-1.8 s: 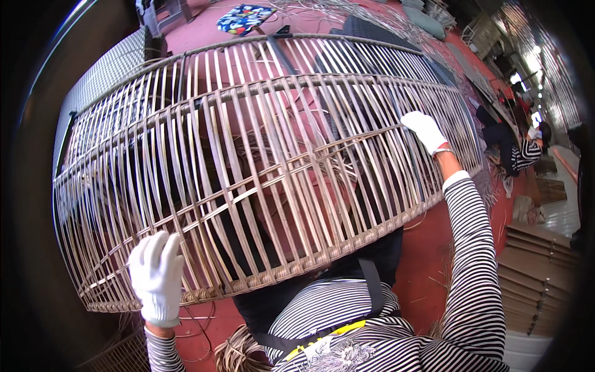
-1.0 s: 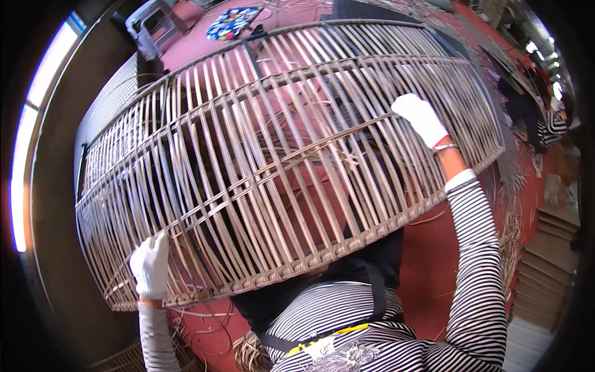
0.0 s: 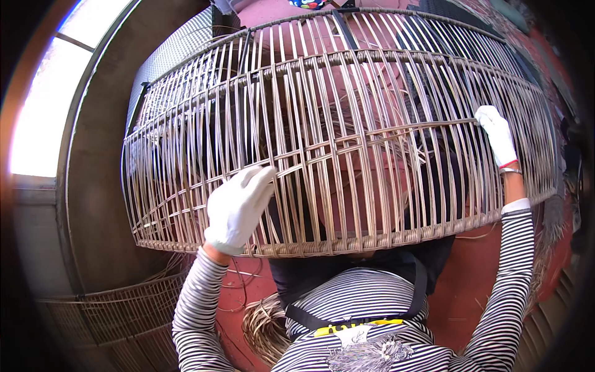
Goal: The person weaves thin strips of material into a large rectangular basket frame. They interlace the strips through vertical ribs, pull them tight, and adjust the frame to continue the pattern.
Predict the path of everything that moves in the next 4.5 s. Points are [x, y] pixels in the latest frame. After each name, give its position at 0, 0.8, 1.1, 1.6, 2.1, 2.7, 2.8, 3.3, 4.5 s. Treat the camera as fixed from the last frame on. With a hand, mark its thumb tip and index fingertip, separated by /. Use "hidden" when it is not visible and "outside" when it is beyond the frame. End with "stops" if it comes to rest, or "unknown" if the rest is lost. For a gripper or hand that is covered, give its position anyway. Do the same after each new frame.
pair of thin tan weaving strips: [330, 149] [340, 142] [351, 140] [375, 134] [371, 121] [374, 123] [374, 122] [347, 146] [263, 172]
left hand: [268, 185]/[269, 168] [289, 171]/[294, 162] [277, 167]/[292, 146] [264, 208]/[269, 186] [241, 209]/[240, 186] [230, 192]/[234, 179] [229, 194]/[233, 181] [206, 218]/[209, 202] [157, 227]/[156, 219]
right hand: [479, 115]/[476, 113] [475, 115]/[471, 114] [471, 116]/[467, 115] [456, 111]/[453, 110] [451, 104]/[453, 107] [454, 105]/[454, 108] [454, 105]/[455, 108] [467, 119]/[462, 114] [498, 107]/[494, 101]

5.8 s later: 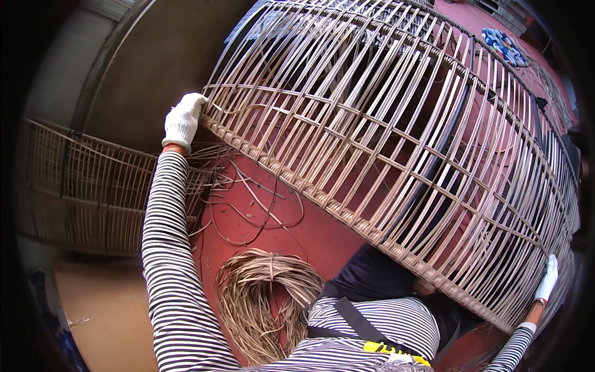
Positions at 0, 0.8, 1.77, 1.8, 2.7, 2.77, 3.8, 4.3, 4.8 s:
pair of thin tan weaving strips: [409, 156] [409, 159] [482, 200] [487, 202] [536, 255] [537, 257] [537, 247] [500, 199] [499, 185]
left hand: [197, 105]/[200, 99] [204, 90]/[200, 89] [400, 87]/[413, 75] [455, 116]/[466, 108] [560, 276]/[559, 268] [560, 274]/[562, 264] [570, 209]/[573, 200] [507, 231]/[503, 228] [501, 232]/[493, 229]
right hand: [552, 259]/[552, 254] [554, 262]/[554, 257] [550, 265]/[549, 260] [551, 266]/[550, 261] [561, 272]/[563, 262] [563, 273]/[564, 262] [534, 256]/[533, 250] [494, 233]/[505, 218] [503, 237]/[503, 233]

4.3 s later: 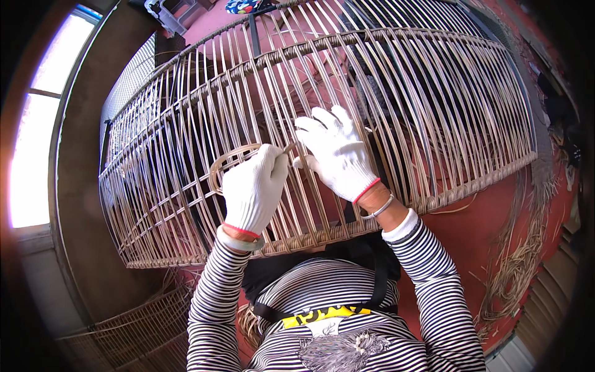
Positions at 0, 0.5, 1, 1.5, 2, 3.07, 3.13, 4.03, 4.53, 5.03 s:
pair of thin tan weaving strips: [223, 160] [231, 143] [242, 144] [236, 138] [248, 120] [256, 115] [258, 114] [286, 121] [294, 117] [301, 128]
left hand: [281, 153]/[277, 156] [294, 153]/[292, 157] [326, 151]/[323, 145] [318, 138]/[309, 148] [337, 123]/[331, 137] [360, 114]/[349, 125] [365, 116]/[354, 125] [395, 105]/[380, 118] [403, 95]/[396, 112] [409, 101]/[395, 99]
right hand: [300, 157]/[300, 132] [307, 151]/[305, 147] [338, 139]/[337, 116] [329, 135]/[328, 129] [350, 114]/[349, 104] [368, 106]/[363, 92] [372, 107]/[367, 98] [401, 99]/[401, 99] [414, 96]/[412, 84] [431, 105]/[425, 103]

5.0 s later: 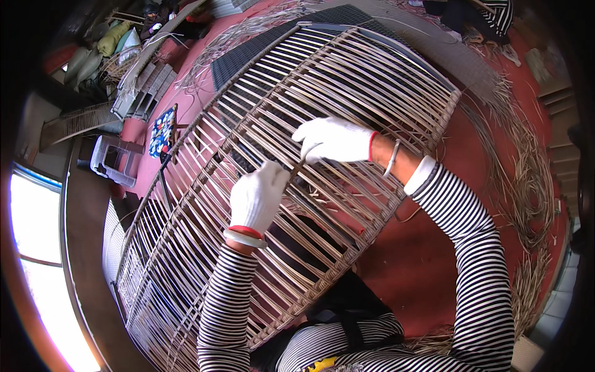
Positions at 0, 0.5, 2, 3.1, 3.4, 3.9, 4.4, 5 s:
large rectangular ribbed wicker frame: [212, 221] [212, 221] [251, 203] [219, 234] stops
pair of thin tan weaving strips: [218, 251] [239, 233] [260, 195] [227, 274] [228, 272] [242, 255] [238, 260] [248, 257]
left hand: [284, 172]/[277, 177] [323, 123]/[329, 130] [257, 182]/[262, 195] [274, 225]/[272, 236] [286, 223]/[286, 227] [333, 224]/[327, 214] [294, 202]/[299, 212] [328, 190]/[323, 190]
right hand: [308, 157]/[305, 156] [369, 92]/[368, 78] [461, 126]/[462, 114] [301, 210]/[285, 191] [298, 207]/[296, 199] [339, 213]/[345, 209] [303, 189]/[287, 172] [335, 186]/[339, 182]

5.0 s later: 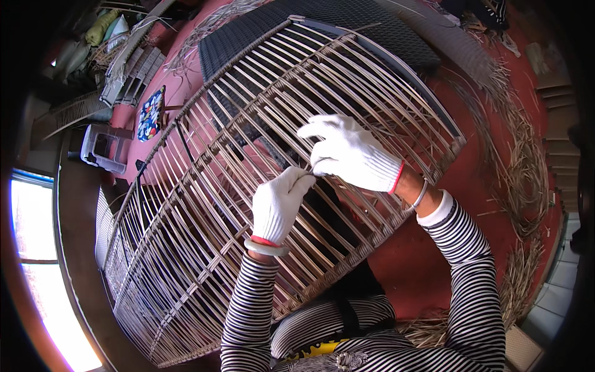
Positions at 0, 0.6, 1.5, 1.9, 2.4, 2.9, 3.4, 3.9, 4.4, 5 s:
pair of thin tan weaving strips: [228, 244] [230, 247] [228, 245] [230, 254] [229, 247] [230, 253] [234, 243] [231, 242] [231, 243] [247, 236]
left hand: [308, 173]/[304, 173] [301, 166]/[301, 176] [315, 141]/[317, 159] [326, 128]/[319, 125] [321, 122]/[328, 137] [335, 128]/[332, 141] [340, 139]/[339, 146] [341, 136]/[342, 143] [341, 137]/[335, 143] [345, 147]/[337, 147]
right hand: [315, 169]/[321, 164] [311, 158]/[310, 152] [313, 136]/[300, 114] [343, 114]/[342, 110] [330, 116]/[321, 94] [364, 112]/[368, 114] [370, 103]/[372, 99] [350, 118]/[357, 118] [374, 104]/[378, 104] [397, 125]/[391, 129]

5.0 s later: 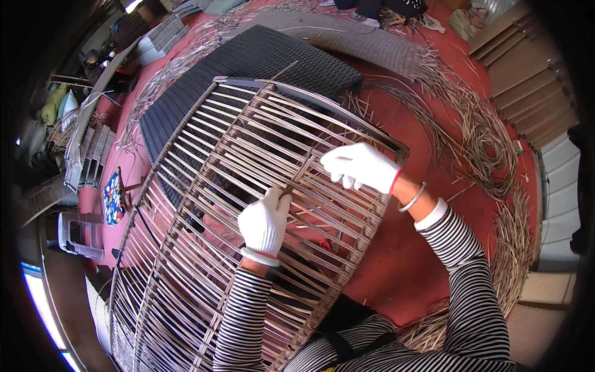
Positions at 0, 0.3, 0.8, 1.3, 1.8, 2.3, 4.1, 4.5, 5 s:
pair of thin tan weaving strips: [225, 299] [220, 302] [217, 303] [235, 271] [235, 270] [227, 281] [246, 259] [247, 251] [244, 251]
left hand: [288, 195]/[281, 197] [283, 193]/[286, 198] [283, 192]/[283, 203] [296, 147]/[298, 130] [273, 150]/[279, 160] [286, 163]/[288, 174] [321, 121]/[319, 116] [307, 125]/[314, 132] [327, 124]/[329, 133]
right hand: [328, 159]/[325, 164] [303, 161]/[296, 163] [295, 158]/[289, 168] [300, 137]/[301, 135] [307, 160]/[304, 154] [293, 155]/[281, 145] [338, 107]/[339, 107] [330, 127]/[328, 119] [334, 119]/[325, 114]

